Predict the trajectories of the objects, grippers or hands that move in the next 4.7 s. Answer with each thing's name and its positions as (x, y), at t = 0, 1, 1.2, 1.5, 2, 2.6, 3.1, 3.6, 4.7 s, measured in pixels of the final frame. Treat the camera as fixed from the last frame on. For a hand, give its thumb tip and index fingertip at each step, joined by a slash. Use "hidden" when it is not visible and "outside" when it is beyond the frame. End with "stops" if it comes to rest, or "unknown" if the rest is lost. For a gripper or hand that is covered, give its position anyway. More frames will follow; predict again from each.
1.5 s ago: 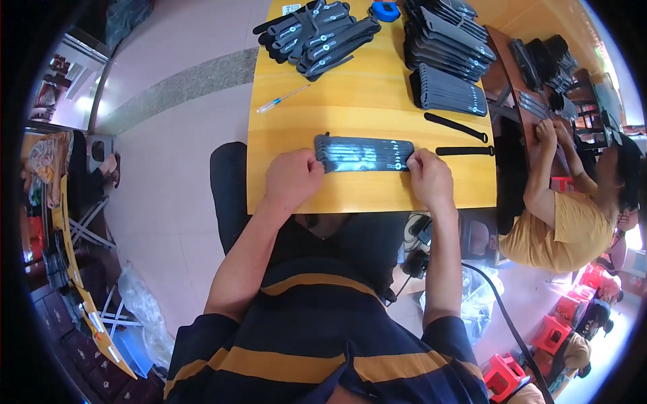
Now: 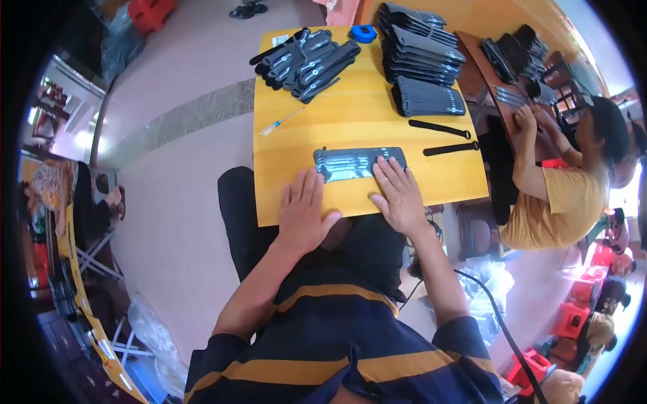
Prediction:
black hook-and-loop strap: (451, 148) (451, 148) (452, 147) (449, 169) (426, 209) (376, 218) (370, 198) (364, 183) (365, 182)
left hand: (336, 214)/(318, 176) (324, 209)/(310, 175) (331, 216)/(319, 181) (334, 230)/(330, 197) (339, 234)/(342, 205) (333, 236)/(334, 237) (321, 212)/(320, 214) (316, 189)/(314, 193) (318, 182)/(313, 187)
right hand: (371, 197)/(377, 166) (407, 186)/(422, 162) (416, 170)/(434, 149) (408, 197)/(430, 172) (410, 221)/(415, 210) (400, 195)/(405, 194) (401, 186)/(403, 186) (401, 176)/(400, 176) (402, 174)/(403, 176)

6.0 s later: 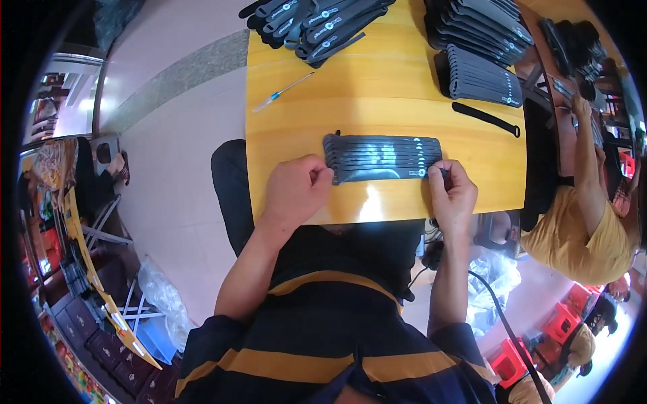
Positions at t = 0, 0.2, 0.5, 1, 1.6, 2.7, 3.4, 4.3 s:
left hand: (329, 172)/(322, 174) (329, 172)/(322, 174) (329, 171)/(323, 174) (329, 172)/(323, 176) (327, 171)/(320, 175) (319, 173)/(310, 179) (325, 159)/(316, 161) (412, 216)/(408, 165)
right hand: (433, 168)/(435, 170) (432, 168)/(435, 170) (433, 167)/(436, 170) (433, 168)/(436, 171) (431, 167)/(434, 171) (427, 170)/(431, 172) (431, 157)/(434, 158) (439, 158)/(447, 163)

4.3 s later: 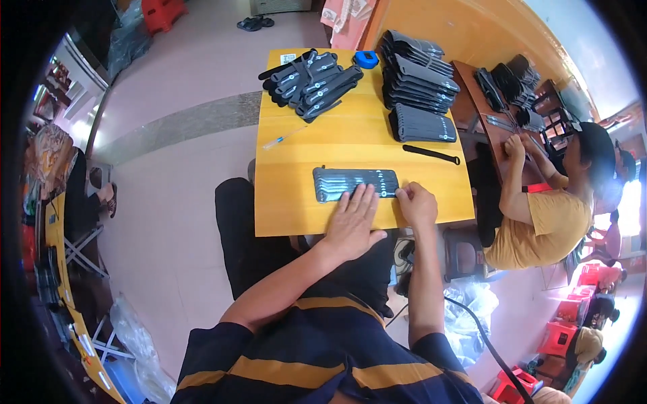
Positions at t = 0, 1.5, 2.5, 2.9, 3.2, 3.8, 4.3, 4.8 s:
black hook-and-loop strap: (432, 154) (432, 154) (413, 226) (378, 229) (374, 228) (364, 210) (360, 202) (359, 200)
left hand: (381, 233)/(374, 192) (340, 242)/(335, 203) (346, 260)/(350, 231) (350, 256)/(349, 248) (337, 249)/(337, 250) (318, 218)/(319, 217) (313, 208)/(312, 213) (314, 204)/(311, 211)
right hand: (398, 190)/(405, 194) (410, 183)/(427, 164) (413, 232)/(419, 228) (393, 223)/(395, 219) (398, 217)/(401, 212) (397, 209)/(394, 208) (398, 202)/(398, 201) (400, 198)/(400, 197)

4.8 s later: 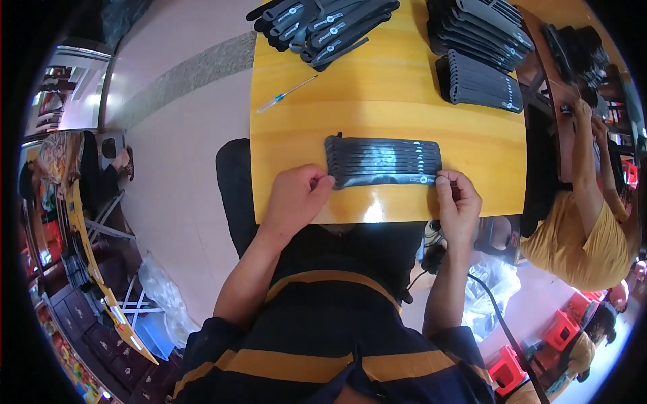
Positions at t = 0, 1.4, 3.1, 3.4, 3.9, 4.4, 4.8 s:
left hand: (329, 178)/(326, 185) (332, 180)/(326, 184) (373, 209)/(379, 177) (416, 217)/(420, 172) (345, 216)/(334, 174) (342, 214)/(332, 173) (339, 213)/(330, 173)
right hand: (441, 177)/(441, 175) (441, 177)/(440, 176) (436, 171)/(439, 172) (438, 168)/(441, 169) (440, 165)/(443, 168) (360, 203)/(374, 169) (402, 208)/(419, 174)

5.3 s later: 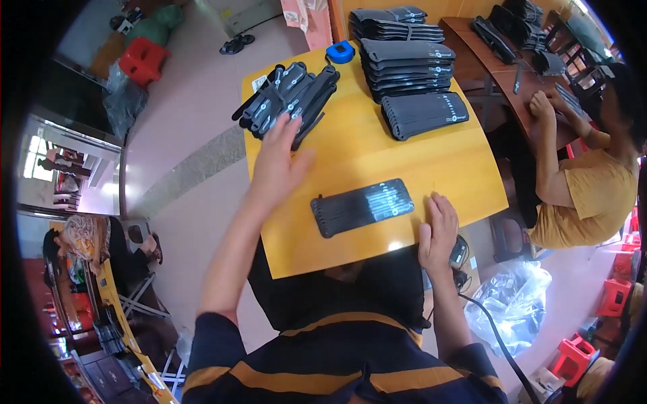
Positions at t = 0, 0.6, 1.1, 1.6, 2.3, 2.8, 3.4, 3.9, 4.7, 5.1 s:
blue tape measure: (340, 53) (344, 51) (294, 21) (316, 293) (340, 305) (352, 293) (364, 290) (361, 291) (353, 292) (308, 266)
left hand: (308, 152)/(297, 118) (352, 61)/(337, 43) (306, 33)/(291, 1) (303, 303)/(321, 253) (340, 293)/(351, 280) (334, 271)/(358, 268) (343, 269)/(365, 267) (343, 269)/(364, 268) (343, 280)/(359, 266) (305, 259)/(311, 239)
right hand: (423, 223)/(431, 200) (422, 229)/(428, 209) (425, 224)/(431, 205) (340, 274)/(336, 270) (360, 182)/(360, 196) (334, 183)/(351, 192) (342, 178)/(355, 188) (339, 181)/(353, 191) (365, 172)/(361, 187) (339, 241)/(343, 250)

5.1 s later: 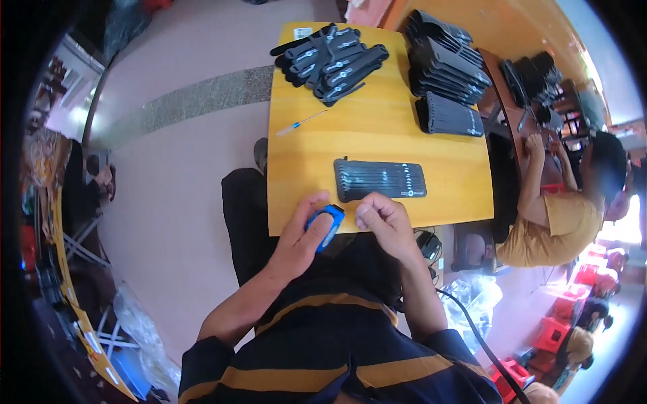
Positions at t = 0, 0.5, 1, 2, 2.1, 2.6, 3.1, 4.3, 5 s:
sheet of overlapping black straps: (380, 180) (380, 180) (380, 180) (380, 180) (380, 180) (379, 178) (379, 176) (530, 224) (429, 228)
blue tape measure: (325, 226) (380, 72) (395, 48) (382, 40) (394, 41) stops
left hand: (328, 217)/(329, 199) (395, 96)/(381, 60) (393, 63)/(397, 39) (382, 31)/(378, 13) (377, 31)/(362, 28) (338, 178)/(314, 181) (340, 170)/(319, 180) (513, 203)/(479, 199) (388, 229)/(388, 217)
right hand: (360, 207)/(358, 217) (368, 202)/(372, 196) (365, 207)/(367, 199) (357, 209)/(361, 201) (358, 207)/(361, 200) (366, 197)/(369, 195) (366, 195)/(370, 193) (439, 238)/(446, 218) (463, 236)/(456, 218)

